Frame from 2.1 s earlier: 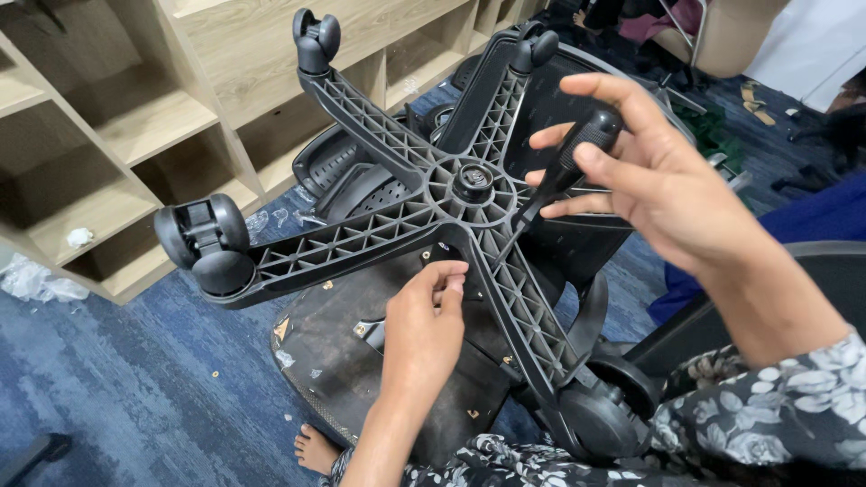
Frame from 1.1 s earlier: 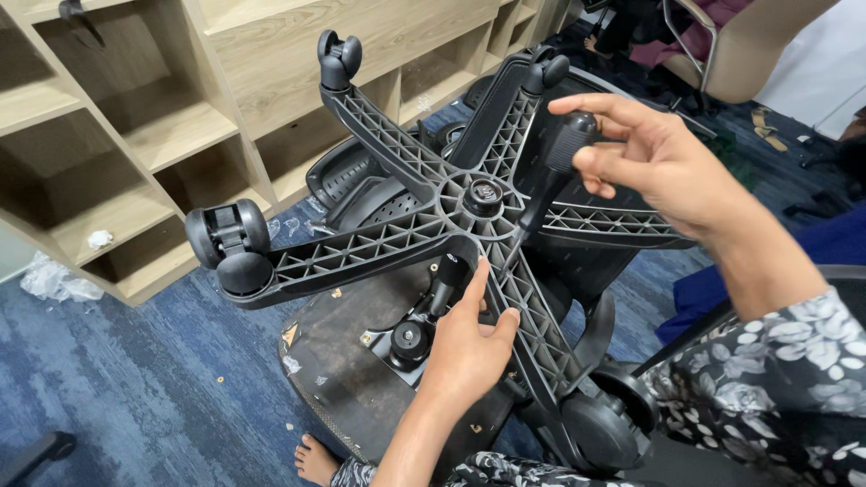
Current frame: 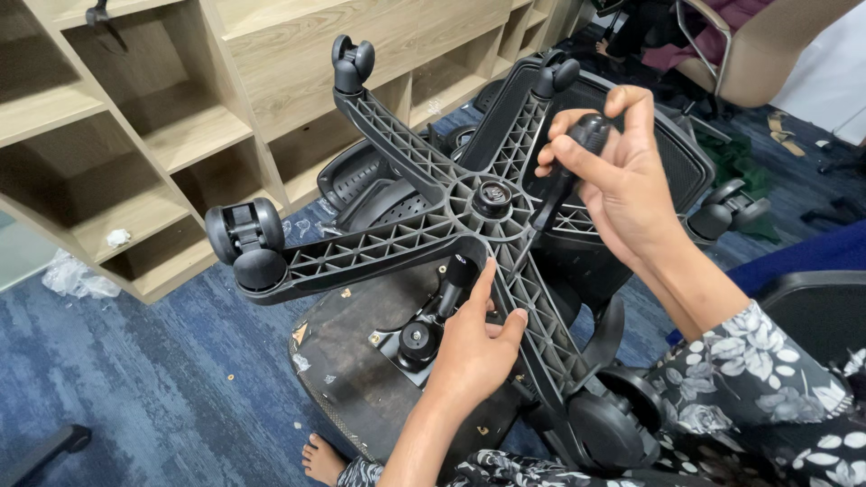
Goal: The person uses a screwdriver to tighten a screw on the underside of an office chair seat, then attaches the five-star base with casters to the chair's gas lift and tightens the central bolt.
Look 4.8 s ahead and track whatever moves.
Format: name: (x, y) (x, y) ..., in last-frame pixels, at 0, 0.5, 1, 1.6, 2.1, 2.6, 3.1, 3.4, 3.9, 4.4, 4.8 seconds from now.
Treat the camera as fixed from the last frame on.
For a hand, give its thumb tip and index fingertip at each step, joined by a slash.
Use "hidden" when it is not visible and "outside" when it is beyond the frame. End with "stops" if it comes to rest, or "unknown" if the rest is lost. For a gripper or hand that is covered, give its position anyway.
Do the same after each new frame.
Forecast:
black-handled screwdriver: (560, 187) (555, 185) (566, 188) (568, 192) (559, 186) (582, 200) (572, 191) (569, 191) (573, 200) (577, 203) (579, 203)
right hand: (561, 145)/(605, 107) (579, 150)/(570, 104) (581, 154)/(562, 82) (570, 162)/(584, 125) (611, 146)/(565, 98) (560, 171)/(573, 140) (605, 167)/(576, 85) (590, 162)/(572, 105) (555, 159)/(565, 129) (623, 152)/(589, 102) (600, 148)/(580, 138)

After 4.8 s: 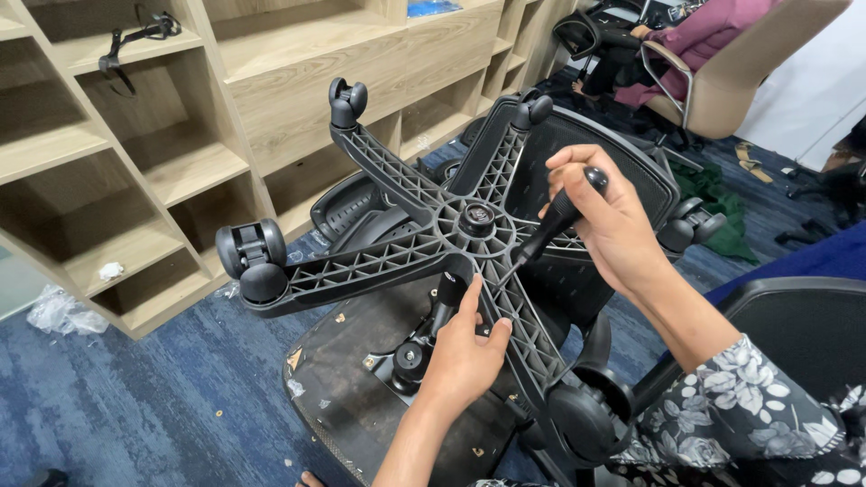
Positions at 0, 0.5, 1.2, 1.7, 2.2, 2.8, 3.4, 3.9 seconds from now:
black-handled screwdriver: (556, 222) (551, 224) (581, 210) (605, 212) (594, 216) (570, 237) stops
left hand: (506, 324)/(472, 276) (507, 324)/(473, 277) (503, 323)/(469, 276) (502, 324)/(468, 276) (502, 324)/(469, 276) (503, 323)/(469, 276) (543, 288)/(539, 275) (536, 303)/(535, 286)
right hand: (571, 173)/(554, 166) (561, 210)/(556, 160) (598, 196)/(608, 155) (622, 192)/(632, 155) (608, 199)/(616, 157) (579, 225)/(580, 178) (606, 229)/(583, 165) (580, 226)/(567, 185)

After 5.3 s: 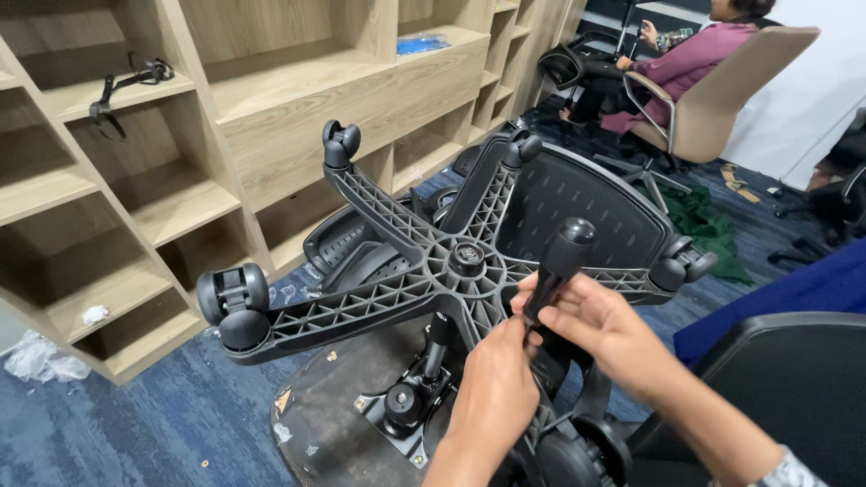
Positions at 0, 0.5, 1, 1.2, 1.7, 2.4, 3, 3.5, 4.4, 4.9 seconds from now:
black-handled screwdriver: (551, 277) (552, 288) (543, 297) (541, 288) (526, 283) (538, 268) (548, 292) (537, 285) (526, 285) (555, 311)
left hand: (521, 354)/(528, 333) (514, 346)/(518, 340) (522, 349)/(524, 332) (521, 344)/(526, 324) (518, 350)/(519, 339) (512, 345)/(514, 324) (518, 347)/(517, 322) (510, 353)/(518, 343) (506, 356)/(516, 339) (512, 351)/(519, 333)
right hand: (542, 314)/(523, 286) (528, 324)/(515, 291) (517, 334)/(521, 295) (521, 323)/(524, 292) (517, 326)/(517, 300) (536, 305)/(521, 274) (509, 323)/(524, 291) (541, 317)/(515, 289) (528, 325)/(511, 290) (510, 336)/(524, 295)

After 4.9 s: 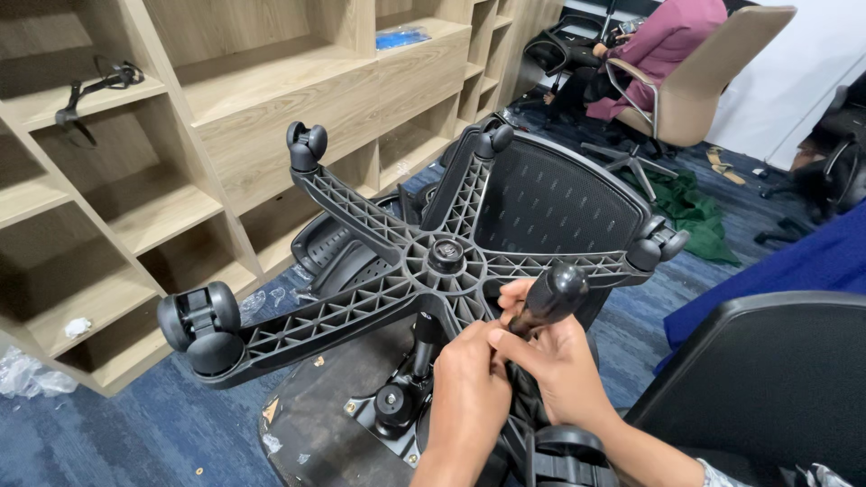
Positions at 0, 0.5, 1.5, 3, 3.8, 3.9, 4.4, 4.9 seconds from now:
black-handled screwdriver: (539, 308) (535, 291) (528, 292) (533, 276) (529, 268) stops
right hand: (493, 336)/(506, 293) (511, 320)/(501, 295) (496, 328)/(507, 296) (503, 314)/(508, 286) (526, 311)/(509, 269) (530, 310)/(507, 277) (525, 310)/(510, 275) (509, 308)/(507, 279)

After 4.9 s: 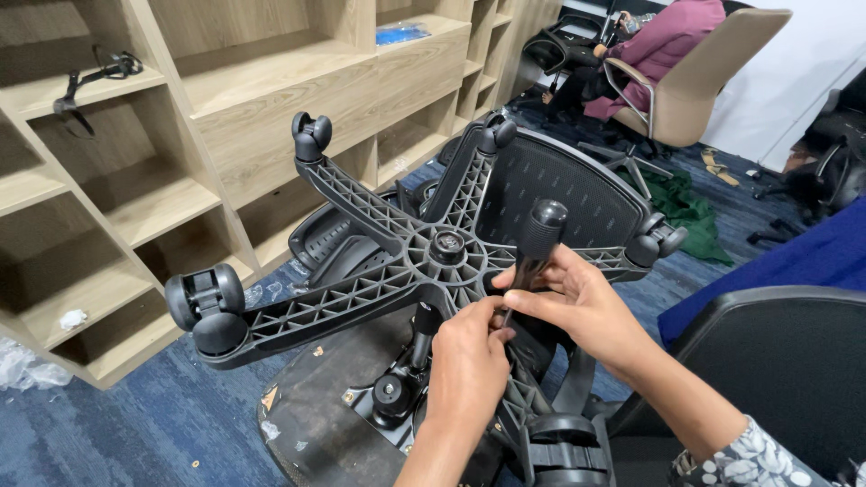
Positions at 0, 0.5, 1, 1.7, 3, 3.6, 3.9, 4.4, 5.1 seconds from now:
black-handled screwdriver: (530, 260) (538, 262) (528, 257) (543, 262) (532, 267) (549, 282) (557, 295) (539, 311) (539, 298)
left hand: (500, 329)/(505, 305) (512, 332)/(504, 308) (499, 326)/(504, 305) (509, 335)/(508, 303) (508, 343)/(508, 325) (495, 342)/(505, 336) (493, 349)/(496, 343) (481, 362)/(487, 352) (473, 363)/(491, 351)
right hand: (512, 297)/(511, 269) (524, 303)/(516, 279) (529, 295)/(510, 268) (526, 301)/(520, 275) (514, 309)/(513, 283) (514, 308)/(517, 293) (512, 316)/(515, 307) (491, 333)/(503, 322) (493, 331)/(504, 310)

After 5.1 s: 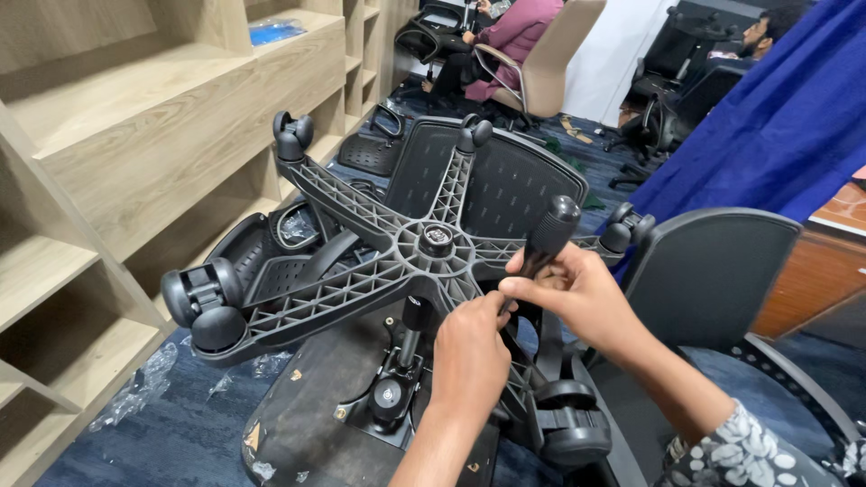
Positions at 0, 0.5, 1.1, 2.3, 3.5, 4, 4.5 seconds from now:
black-handled screwdriver: (540, 250) (530, 255) (534, 251) (537, 252) (536, 240) (520, 236) (526, 232)
right hand: (510, 288)/(510, 269) (500, 294)/(500, 266) (509, 287)/(512, 269) (518, 292)/(503, 261) (531, 269)/(514, 247) (530, 266)/(509, 244) (530, 262)/(507, 247)

